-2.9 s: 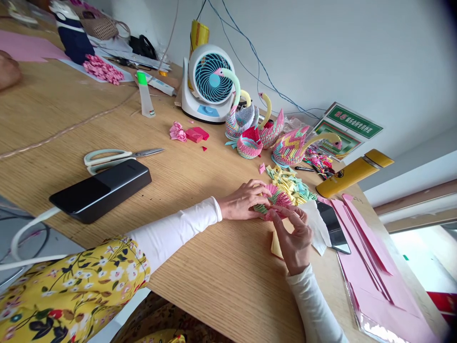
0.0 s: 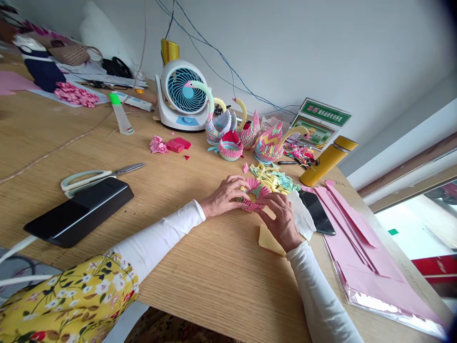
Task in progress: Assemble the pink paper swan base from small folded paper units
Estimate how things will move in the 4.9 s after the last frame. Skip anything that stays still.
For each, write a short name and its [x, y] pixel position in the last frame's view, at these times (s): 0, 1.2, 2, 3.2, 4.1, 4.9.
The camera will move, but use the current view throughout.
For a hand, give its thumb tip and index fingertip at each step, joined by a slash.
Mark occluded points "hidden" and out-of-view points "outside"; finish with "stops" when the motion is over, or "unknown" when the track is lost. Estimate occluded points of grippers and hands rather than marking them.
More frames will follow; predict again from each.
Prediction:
left hand: [248, 206]/[250, 202] [248, 207]/[250, 200] [245, 202]/[247, 199] [250, 210]/[251, 201] [254, 212]/[254, 202] [249, 214]/[245, 173]
right hand: [256, 209]/[255, 202] [254, 209]/[256, 202] [255, 209]/[256, 202] [255, 208]/[254, 201] [256, 209]/[255, 202] [261, 209]/[269, 190]

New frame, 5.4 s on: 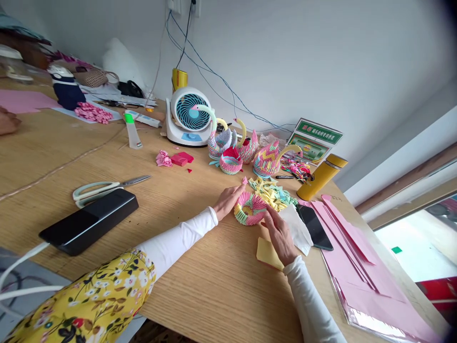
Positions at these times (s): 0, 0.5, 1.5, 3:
left hand: [245, 187]/[247, 196] [245, 196]/[240, 204] [245, 189]/[249, 195] [240, 218]/[237, 189]
right hand: [267, 213]/[263, 204] [261, 213]/[255, 210] [262, 212]/[253, 214] [252, 219]/[259, 199]

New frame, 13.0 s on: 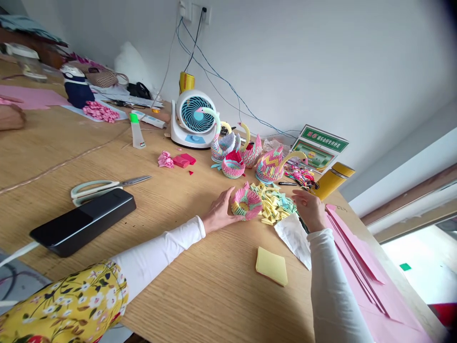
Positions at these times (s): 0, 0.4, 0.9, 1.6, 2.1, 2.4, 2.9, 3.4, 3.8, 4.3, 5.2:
mint green folded paper unit: hidden hidden hidden [260, 197] [249, 201] [249, 204] [254, 201] [252, 203] stops
left hand: [244, 217]/[236, 188] [244, 219]/[240, 190] [244, 219]/[241, 191] [250, 204]/[254, 195] [252, 201]/[247, 197] [250, 199]/[247, 201] [249, 203]/[250, 203] [247, 204]/[248, 205] stops

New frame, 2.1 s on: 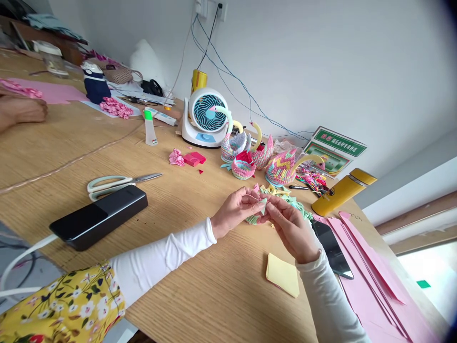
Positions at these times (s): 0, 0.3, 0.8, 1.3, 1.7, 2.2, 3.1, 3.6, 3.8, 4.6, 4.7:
mint green folded paper unit: [264, 206] [264, 209] [268, 205] [266, 207] [264, 208] [263, 209] [263, 208] [276, 201] [272, 206] [261, 211] [260, 211]
left hand: [267, 206]/[261, 201] [266, 204]/[261, 205] [263, 208]/[265, 208] [262, 209]/[261, 210] [261, 208]/[259, 209] [258, 210]/[260, 210] [259, 209]/[259, 209] [253, 206]/[256, 197] [249, 215]/[254, 203] [258, 220]/[257, 217] [258, 220]/[257, 217]
right hand: [269, 206]/[260, 197] [270, 204]/[267, 203] [268, 206]/[276, 204] [267, 210]/[271, 205] [266, 210]/[267, 206] [264, 215]/[268, 208] [265, 208]/[266, 206] [279, 202]/[279, 198] [277, 205]/[275, 204] [265, 213]/[263, 212] [264, 212]/[262, 213]

